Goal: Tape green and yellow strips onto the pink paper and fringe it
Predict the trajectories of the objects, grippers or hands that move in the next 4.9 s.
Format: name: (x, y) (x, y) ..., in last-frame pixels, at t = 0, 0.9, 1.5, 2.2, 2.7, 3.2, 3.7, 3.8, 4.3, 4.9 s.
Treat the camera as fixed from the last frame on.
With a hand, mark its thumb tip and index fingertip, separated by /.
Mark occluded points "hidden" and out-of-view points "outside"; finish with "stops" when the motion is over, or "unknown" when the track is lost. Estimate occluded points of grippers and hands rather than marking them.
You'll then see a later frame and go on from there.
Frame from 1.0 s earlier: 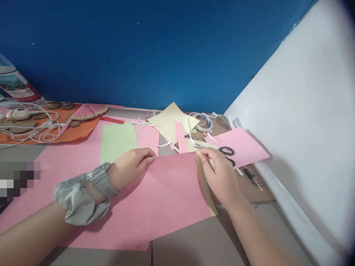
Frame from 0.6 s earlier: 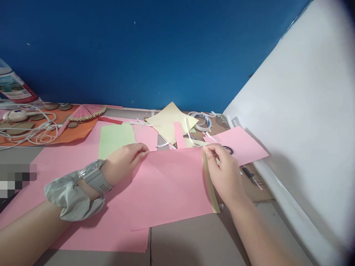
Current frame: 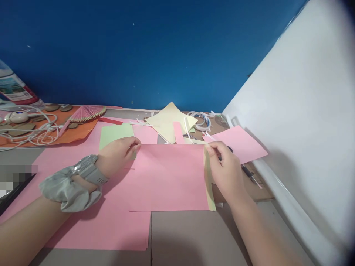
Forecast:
pink paper sheet with green and yellow edge strips: (172, 176) (156, 175) (154, 181) (158, 205) (162, 226) (163, 223) (158, 207) (161, 184) (172, 136) (157, 122)
left hand: (137, 146)/(138, 150) (137, 138)/(133, 146) (140, 144)/(140, 139) (146, 152)/(144, 138) (164, 180)/(158, 152) (159, 169)/(143, 172) (144, 143)/(153, 155) unknown
right hand: (208, 148)/(206, 152) (200, 152)/(196, 154) (186, 158)/(187, 159) (204, 160)/(184, 174) (179, 198)/(172, 191) (173, 180)/(185, 186) (186, 166)/(193, 174) (196, 154)/(198, 161) (192, 153)/(186, 147) (179, 164)/(181, 166)

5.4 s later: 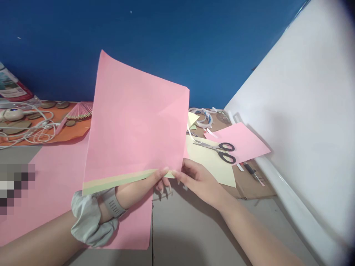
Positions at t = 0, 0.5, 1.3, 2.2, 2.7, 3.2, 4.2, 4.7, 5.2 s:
pink paper sheet with green and yellow edge strips: (138, 124) (127, 141) (126, 137) (128, 122) (131, 119) (146, 131) (140, 125) (144, 121) (146, 120)
left hand: (169, 169)/(168, 189) (171, 175)/(171, 200) (172, 176)/(170, 205) (166, 172)/(158, 200) (160, 168)/(163, 187) (166, 168)/(163, 193) unknown
right hand: (176, 168)/(177, 174) (174, 170)/(180, 184) (174, 175)/(183, 192) (173, 171)/(179, 186) (172, 172)/(180, 185) (174, 169)/(184, 182) (170, 176)/(174, 187) (169, 178)/(179, 191) (169, 178)/(177, 192)

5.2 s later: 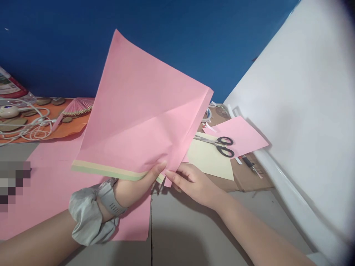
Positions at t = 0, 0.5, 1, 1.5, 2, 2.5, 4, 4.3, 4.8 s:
pink paper sheet with green and yellow edge strips: (143, 115) (181, 127) (193, 120) (180, 205) (150, 201) (172, 185) (171, 173) (172, 173) (176, 171)
left hand: (164, 166)/(165, 158) (162, 164)/(170, 156) (156, 147)/(157, 155) (154, 173)/(153, 166) (143, 138)/(140, 146) (142, 138)/(139, 149) (142, 138)/(135, 152) (140, 138)/(132, 153) (144, 142)/(136, 155)
right hand: (168, 172)/(176, 185) (178, 162)/(184, 178) (165, 185)/(163, 165) (195, 148)/(177, 147) (185, 151)/(188, 137) (196, 140)/(192, 142) (198, 140)/(194, 145) (194, 143)/(195, 147) (198, 140)/(198, 146)

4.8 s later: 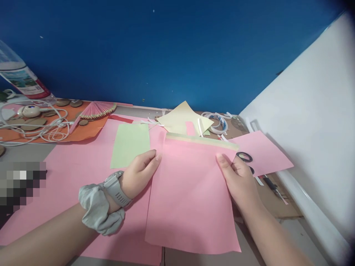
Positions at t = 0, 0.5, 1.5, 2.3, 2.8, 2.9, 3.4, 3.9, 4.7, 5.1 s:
pink paper sheet with green and yellow edge strips: (193, 188) (206, 153) (230, 141) (218, 158) (215, 165) (215, 165) (215, 166) (215, 167) (209, 167) (208, 168)
left hand: (161, 153)/(152, 167) (170, 162)/(160, 172) (181, 181)/(181, 183) (192, 182)/(189, 205) (190, 181)/(189, 204) (190, 182)/(190, 205) (189, 182)/(189, 206) (193, 186)/(190, 211) (187, 181)/(186, 206) (183, 178)/(178, 201)
right hand: (217, 155)/(215, 161) (285, 150)/(232, 146) unknown

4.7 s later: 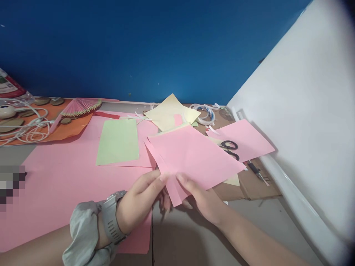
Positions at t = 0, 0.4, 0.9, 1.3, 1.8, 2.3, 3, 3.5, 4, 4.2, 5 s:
pink paper sheet with green and yellow edge strips: (191, 157) (190, 157) (189, 157) (184, 156) (186, 154) (177, 152) (176, 152) (179, 152) (183, 160) (186, 161) (181, 142)
narrow pink paper strip: hidden (164, 170) (165, 173) (163, 172) (163, 175) (161, 172) (158, 170) (153, 165) (139, 157) (145, 164) (143, 161)
left hand: (170, 171)/(170, 195) (167, 169)/(163, 191) (165, 167)/(162, 190) (164, 165)/(161, 184) (164, 164)/(159, 186) (161, 161)/(156, 186) (154, 155)/(149, 180) (149, 152)/(147, 175) (139, 144)/(141, 150) (146, 148)/(144, 157) (145, 146)/(140, 162)
right hand: (179, 173)/(174, 204) (180, 171)/(165, 201) (182, 168)/(159, 193) (183, 168)/(166, 170) (183, 164)/(171, 159) (185, 161)/(175, 152) (185, 161)/(175, 156) (184, 161)/(176, 169) (256, 138)/(204, 137) (228, 136)/(207, 147) (207, 142)/(209, 149)

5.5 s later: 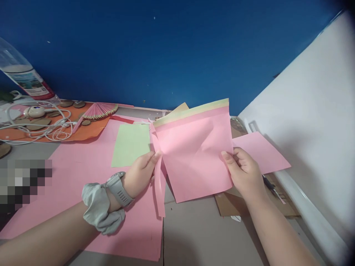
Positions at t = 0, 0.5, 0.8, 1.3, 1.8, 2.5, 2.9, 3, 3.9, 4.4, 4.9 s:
pink paper sheet with green and yellow edge strips: (196, 152) (194, 155) (197, 169) (195, 170) (196, 170) (195, 170) (196, 170) (197, 172) (201, 176) (199, 177) (198, 170)
narrow pink paper strip: (158, 168) (156, 167) (160, 171) (158, 172) (159, 175) (160, 171) (160, 171) (162, 171) (156, 174) (159, 173) (142, 167)
left hand: (162, 152)/(154, 168) (159, 150)/(155, 166) (161, 153)/(155, 169) (161, 151)/(156, 168) (160, 152)/(156, 169) (163, 155)/(161, 165) (162, 154)/(162, 165) (161, 154)/(162, 164) (161, 155)/(164, 164) (162, 152)/(160, 164) (154, 151)/(153, 141)
right hand: (222, 152)/(222, 158) (222, 153)/(221, 159) (216, 154)/(215, 159) (213, 155)/(213, 159) (213, 155)/(211, 158) (213, 154)/(210, 157) (213, 155)/(213, 161) (213, 155)/(211, 160) (217, 154)/(217, 159) (215, 153)/(213, 156) (223, 152)/(221, 157)

